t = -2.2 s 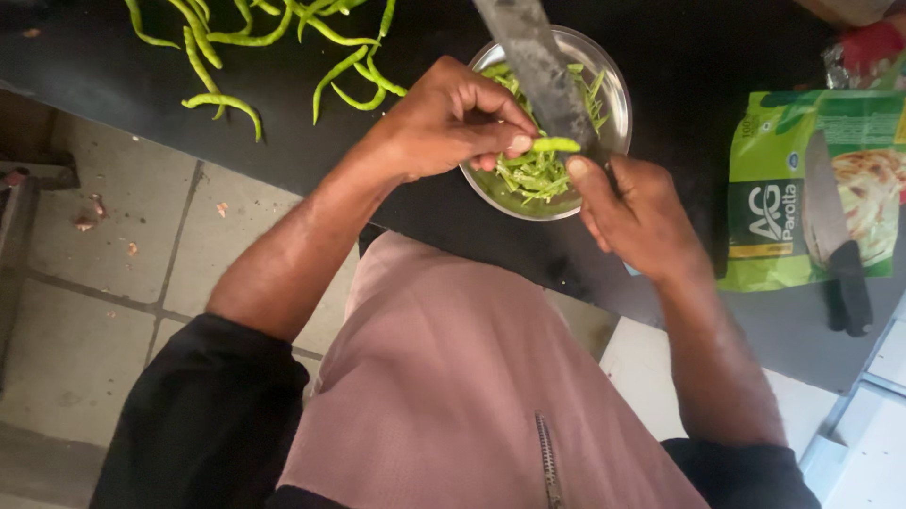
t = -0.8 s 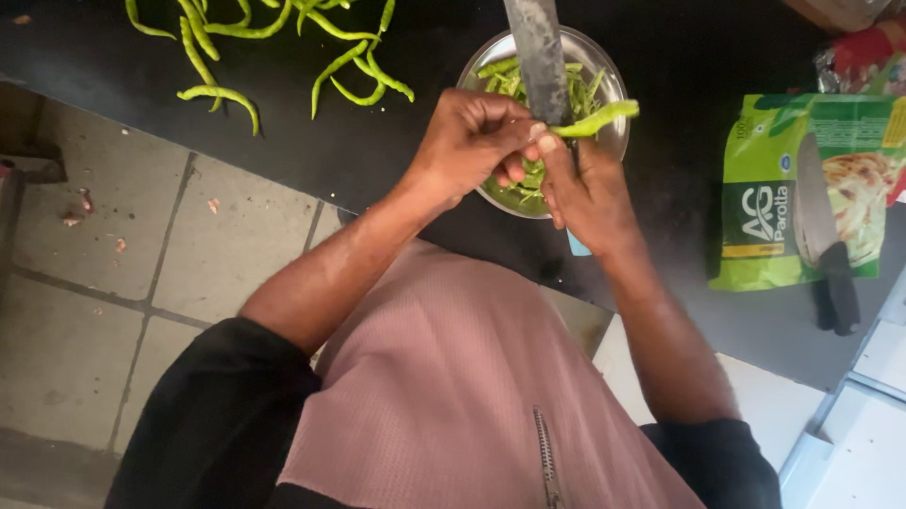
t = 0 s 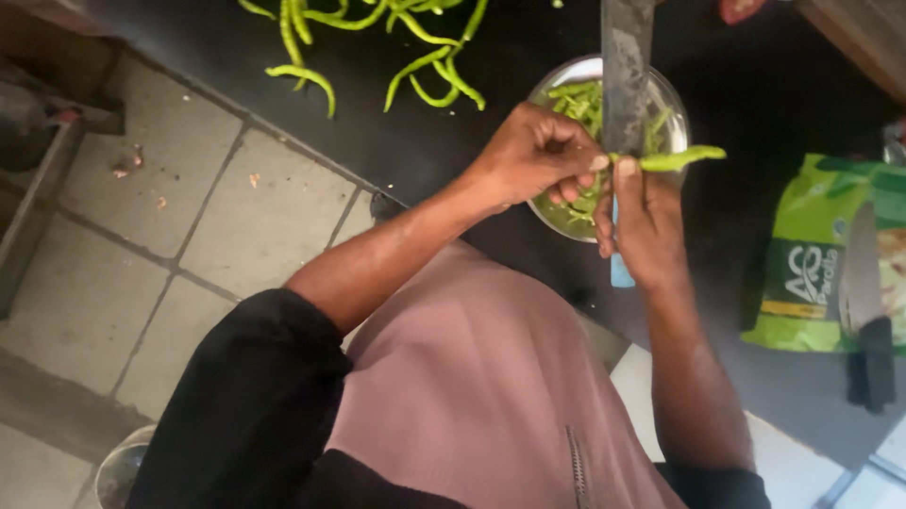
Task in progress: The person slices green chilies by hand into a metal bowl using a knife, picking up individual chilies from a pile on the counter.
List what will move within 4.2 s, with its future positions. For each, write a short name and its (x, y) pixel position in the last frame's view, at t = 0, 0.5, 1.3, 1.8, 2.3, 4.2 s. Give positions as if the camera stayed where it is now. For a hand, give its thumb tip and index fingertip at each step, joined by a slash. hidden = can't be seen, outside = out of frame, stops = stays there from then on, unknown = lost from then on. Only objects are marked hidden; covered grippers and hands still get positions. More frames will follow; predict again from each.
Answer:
large knife with blue handle: (624, 113) (638, 149) (701, 153) (660, 122) (635, 122) (696, 119)
green chili: (665, 161) (625, 163) (635, 136) (643, 152) hidden hidden
left hand: (597, 157)/(598, 164) (587, 137)/(604, 114) (599, 147)/(609, 143) (600, 165)/(599, 171) (595, 193)/(621, 176) outside/(405, 18)
right hand: (628, 161)/(601, 189) (699, 156)/(610, 209) (722, 181)/(638, 211) (634, 160)/(628, 185) (640, 164)/(611, 213) (669, 194)/(671, 182)

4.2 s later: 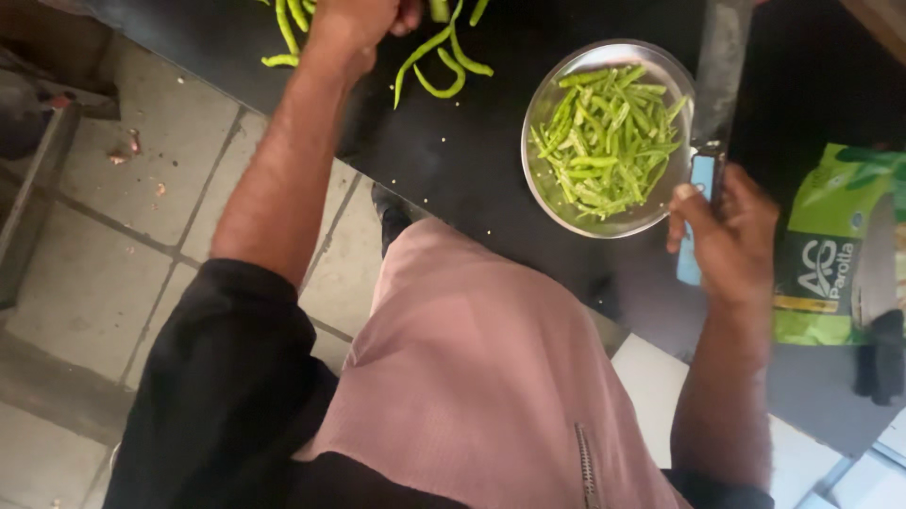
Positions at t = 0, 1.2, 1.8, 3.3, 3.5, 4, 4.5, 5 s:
large knife with blue handle: (712, 116) (669, 193) (677, 161) (655, 121) (676, 120) (657, 110) (652, 104) (679, 155)
green chili: hidden (573, 72) (642, 121) (682, 176) (695, 166) (681, 172) (678, 179) (637, 177)
left hand: outside (565, 74)/(573, 62) (628, 119)/(634, 114) (642, 175)/(636, 177) (640, 174)/(631, 177) (618, 168)/(618, 164) (620, 159)/(610, 167) (617, 170)/(635, 157)
right hand: (680, 191)/(682, 180) (660, 248)/(668, 246) (663, 213)/(645, 225) (654, 176)/(632, 221) (686, 163)/(647, 216) (656, 166)/(633, 206) (664, 179)/(631, 170) (753, 176)/(650, 241)

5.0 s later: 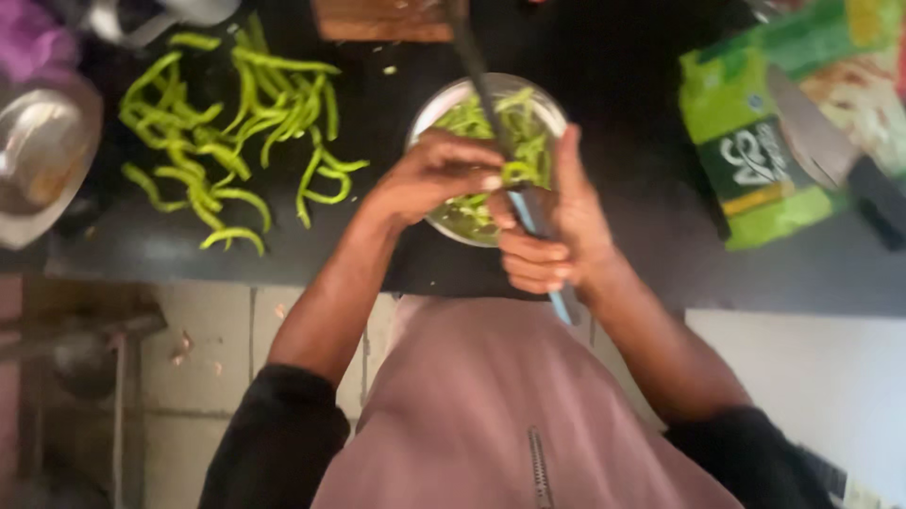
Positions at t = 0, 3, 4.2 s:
large knife with blue handle: (501, 148) (548, 115) (486, 126)
green chili: hidden (376, 100) (473, 139)
left hand: (495, 176)/(504, 159) (370, 58)/(385, 47) (471, 150)/(469, 149)
right hand: (580, 129)/(515, 226) (556, 168)/(545, 170) (504, 167)/(503, 187)

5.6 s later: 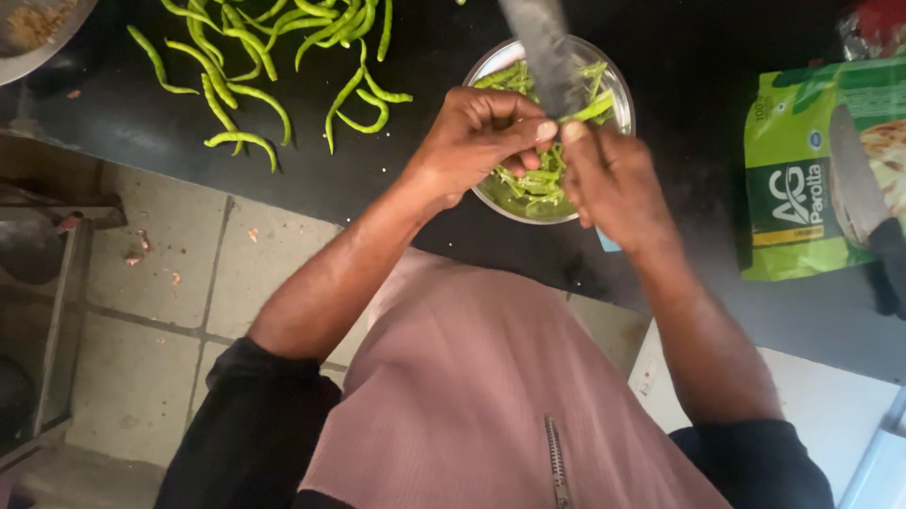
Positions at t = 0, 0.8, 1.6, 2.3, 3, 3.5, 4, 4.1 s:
large knife with blue handle: (556, 88) (573, 85) (551, 92) (576, 131) (561, 88) (576, 104) (588, 100) (585, 101)
green chili: (583, 112) (602, 114) (604, 118) (590, 158) (578, 118) (582, 137) (602, 132) (598, 137)
left hand: (544, 127)/(545, 132) (543, 133)/(546, 132) (541, 125)/(539, 135) (550, 166)/(565, 152) (537, 143)/(539, 139) (542, 160)/(552, 145) (566, 171)/(565, 161) (564, 171)/(567, 161)
right hand: (574, 126)/(566, 165) (578, 127)/(564, 161) (577, 126)/(560, 174) (664, 125)/(574, 224) (563, 132)/(563, 166) (597, 136)/(576, 186) stops

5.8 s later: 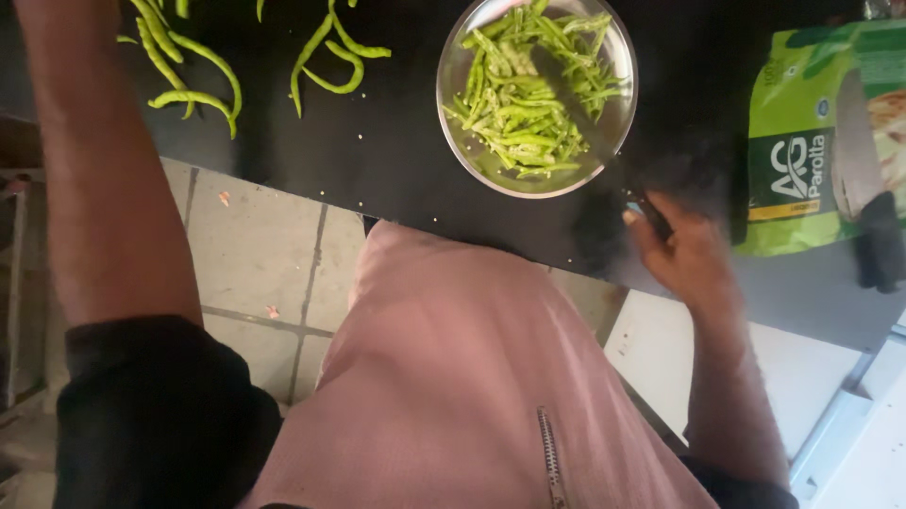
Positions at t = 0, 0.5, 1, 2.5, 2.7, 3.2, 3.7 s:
large knife with blue handle: (597, 144) (599, 80) (605, 78) (554, 62) (588, 79) (555, 112) (624, 81)
green chili: hidden hidden (547, 33) (589, 104) (587, 90) (587, 121) (515, 43)
right hand: (633, 217)/(649, 194) (620, 140)/(632, 126) (607, 130)/(588, 160) (571, 114)/(555, 148) (621, 89)/(564, 152) (654, 94)/(549, 201) (660, 103)/(593, 153)

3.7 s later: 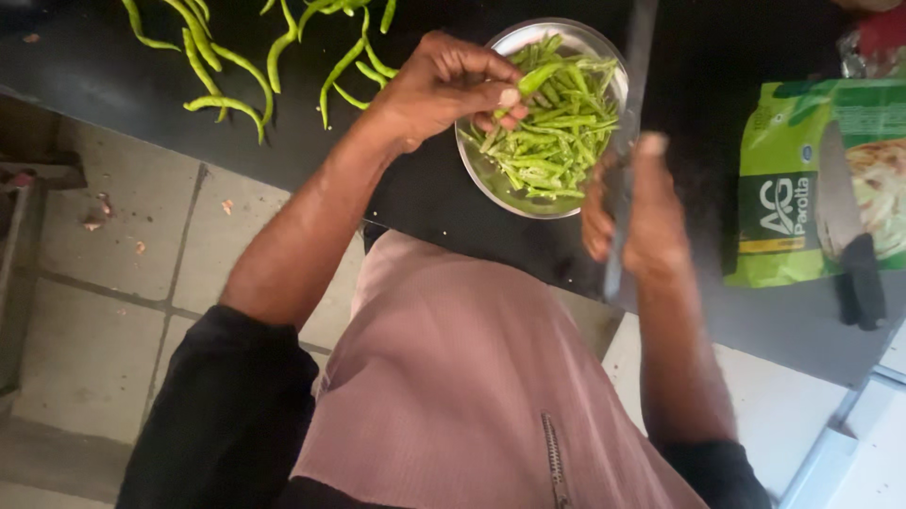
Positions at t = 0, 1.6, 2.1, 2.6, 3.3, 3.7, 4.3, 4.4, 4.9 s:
large knife with blue handle: (630, 120) (617, 97) (598, 115) (652, 104) (589, 124) (580, 101) (588, 91) (575, 90) (591, 83)
green chili: hidden hidden hidden hidden (521, 119) (532, 159) (540, 153) (533, 152) (587, 116)
left hand: (515, 101)/(526, 94) (476, 44)/(471, 20) unknown
right hand: (662, 141)/(598, 182) (609, 174)/(620, 150) (635, 187)/(652, 142) (626, 163)/(623, 161) (587, 178)/(577, 198) (577, 152)/(568, 174) (584, 140)/(574, 171) (579, 140)/(571, 174) (587, 129)/(576, 174)

